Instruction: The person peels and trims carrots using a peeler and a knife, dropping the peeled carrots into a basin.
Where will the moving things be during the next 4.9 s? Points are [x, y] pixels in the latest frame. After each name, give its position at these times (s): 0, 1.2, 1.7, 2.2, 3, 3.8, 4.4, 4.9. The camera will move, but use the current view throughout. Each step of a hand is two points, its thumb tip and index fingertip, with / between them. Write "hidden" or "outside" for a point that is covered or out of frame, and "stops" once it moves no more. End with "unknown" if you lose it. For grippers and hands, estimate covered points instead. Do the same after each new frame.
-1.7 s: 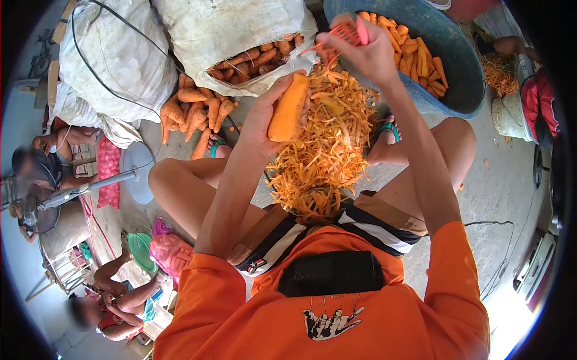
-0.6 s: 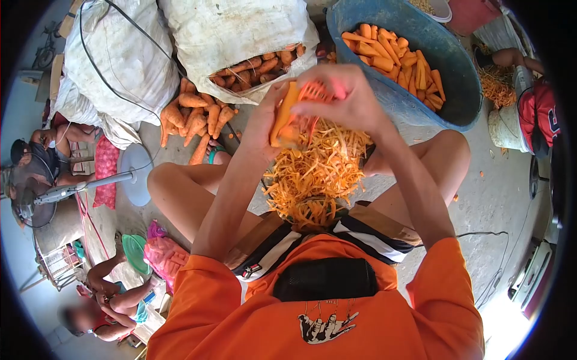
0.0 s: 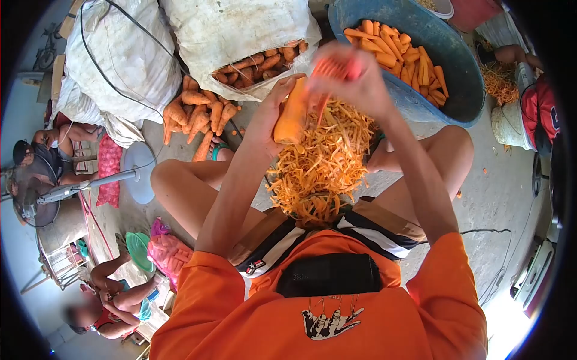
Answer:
stout carrot: [292, 112] [292, 116] [290, 112] [292, 118] [289, 114] [271, 82] [288, 92] [278, 89]
orange peeler: [328, 76] [339, 49] [320, 89] [338, 54] [348, 48] [350, 68] [322, 110] [321, 115]
pink-handled knife: [354, 67] [365, 40] [349, 80] [363, 46] [380, 36] [358, 51] [318, 87] [315, 91]
left hand: [287, 81]/[300, 75] [290, 85]/[301, 84] [286, 78]/[299, 77] [291, 87]/[304, 85] [287, 80]/[304, 85] [281, 82]/[275, 71] [299, 103]/[293, 85] [295, 101]/[285, 86]
right hand: [313, 65]/[325, 66] [324, 45]/[331, 40] [310, 82]/[315, 71] [320, 64]/[328, 55] [331, 48]/[341, 40] [338, 66]/[348, 58] [314, 94]/[317, 85] [316, 99]/[320, 90]

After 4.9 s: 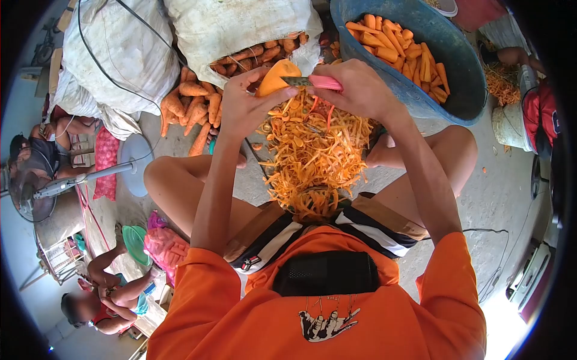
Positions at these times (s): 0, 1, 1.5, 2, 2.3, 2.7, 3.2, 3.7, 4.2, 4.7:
stout carrot: [278, 79] [342, 87] hidden hidden hidden hidden hidden hidden hidden hidden
orange peeler: [322, 106] [402, 37] [327, 73] [300, 80] [304, 84] [308, 88] [313, 91] [312, 92] [279, 83] [338, 28]
pink-handled knife: [316, 82] [430, 26] [312, 69] [300, 106] [304, 112] [309, 114] [311, 117] [311, 116] [303, 87] [355, 18]
left hand: [294, 91]/[284, 76] [353, 69]/[349, 96] [316, 65]/[328, 68] [281, 72]/[291, 76] [286, 75]/[297, 79] [291, 81]/[301, 84] [295, 84]/[303, 88] [294, 85]/[301, 88] [295, 71]/[295, 73] [279, 60]/[283, 56]
right hand: [317, 90]/[321, 81] [408, 25]/[409, 37] [336, 82]/[338, 68] unknown

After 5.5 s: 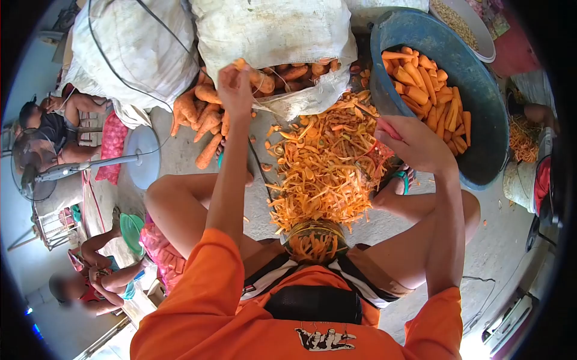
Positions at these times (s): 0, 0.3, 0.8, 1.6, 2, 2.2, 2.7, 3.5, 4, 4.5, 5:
orange peeler: [382, 148] [371, 167] [347, 168] [371, 152] [340, 172] [341, 173] [342, 189] [324, 179] [362, 138] [367, 134] [326, 181]
pink-handled knife: [383, 125] [374, 146] [355, 137] [368, 124] [336, 150] [336, 151] [346, 147] [362, 167] [389, 136] [405, 133] [357, 180]
tapered carrot: [254, 77] [262, 123] [319, 138] [291, 151] [299, 130] [300, 131] [310, 134] [312, 178] [309, 173] [306, 169] [301, 177]
left hand: [242, 66]/[239, 66] [250, 102]/[266, 106] [328, 150]/[320, 140] [297, 135]/[311, 133] [324, 159]/[316, 123] [324, 157]/[318, 124] [321, 155]/[313, 123] [318, 142]/[335, 134] [312, 147]/[329, 137] [303, 148]/[324, 150] [307, 148]/[326, 142]
right hand: [381, 137]/[388, 134] [371, 159]/[373, 144] [352, 150]/[355, 135] [363, 132]/[373, 130] [343, 162]/[340, 147] [345, 163]/[342, 148] [331, 170]/[341, 174] [317, 185]/[330, 154] [335, 146]/[355, 132] [370, 119]/[369, 111] [324, 156]/[340, 151]

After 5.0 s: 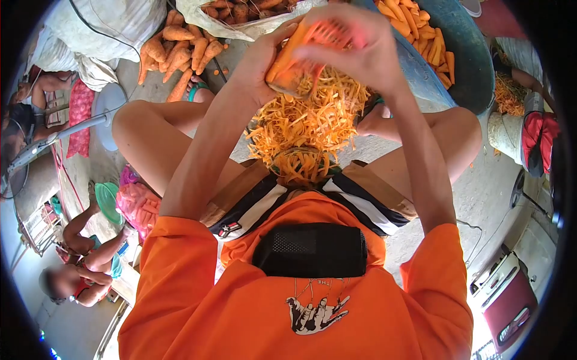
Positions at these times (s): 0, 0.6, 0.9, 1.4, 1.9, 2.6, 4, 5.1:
orange peeler: [323, 41] [364, 5] [359, 5] outside [321, 45] [346, 22] outside outside
pink-handled knife: [359, 39] [403, 4] [386, 2] outside [358, 41] [381, 23] outside outside
left hand: [295, 22]/[314, 24] [299, 33]/[313, 29] [298, 29]/[314, 25] [301, 28]/[317, 21] [299, 16]/[314, 11] [301, 21]/[317, 15] [304, 27]/[316, 20] [302, 26]/[316, 20]
right hand: [318, 13]/[337, 7] outside outside/[356, 1] outside [321, 22]/[327, 10] [339, 6]/[345, 5] outside outside

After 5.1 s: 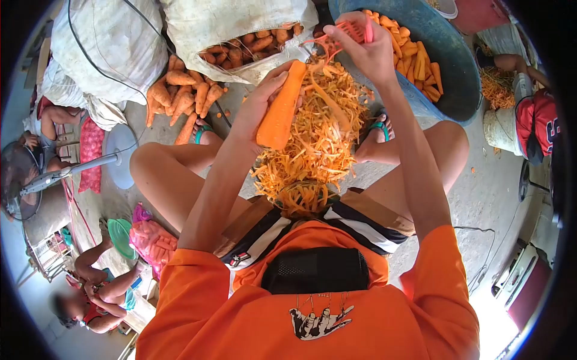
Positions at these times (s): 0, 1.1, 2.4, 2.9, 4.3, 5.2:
orange peeler: [343, 37] [350, 31] [320, 89] [426, 32] [399, 33] [338, 81]
pink-handled knife: [368, 31] [375, 25] [317, 62] [461, 34] [424, 27] [342, 52]
tapered carrot: [281, 106] [283, 101] [282, 93] [319, 101] hidden hidden
thick carrot: hidden hidden hidden hidden [233, 47] [289, 73]
left hand: [283, 76]/[296, 66] [278, 69]/[299, 74] [294, 102]/[290, 83] [334, 83]/[334, 97] [214, 37]/[239, 49] [296, 89]/[299, 74]
right hand: [327, 36]/[334, 25] [340, 33]/[348, 26] [311, 72]/[320, 67] [433, 20]/[432, 25] [398, 18]/[402, 21] [334, 61]/[345, 61]

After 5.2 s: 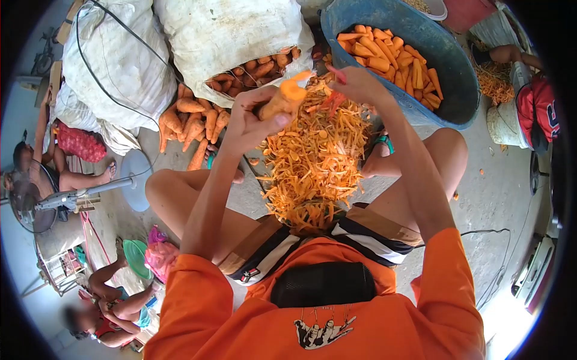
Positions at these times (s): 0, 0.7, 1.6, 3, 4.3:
orange peeler: [334, 101] [306, 119] [296, 99] [333, 53] [300, 94]
pink-handled knife: [334, 73] [297, 97] [320, 84] [358, 45] [330, 85]
thick carrot: [281, 101] [275, 115] [281, 120] [277, 116] [275, 119]
left hand: [288, 115]/[291, 101] [263, 89]/[282, 93] [278, 83]/[294, 85] [275, 84]/[291, 89] [273, 86]/[291, 88]
right hand: [327, 82]/[339, 81] [304, 107]/[309, 94] [285, 112]/[287, 91] [317, 55]/[326, 49] [291, 95]/[302, 85]

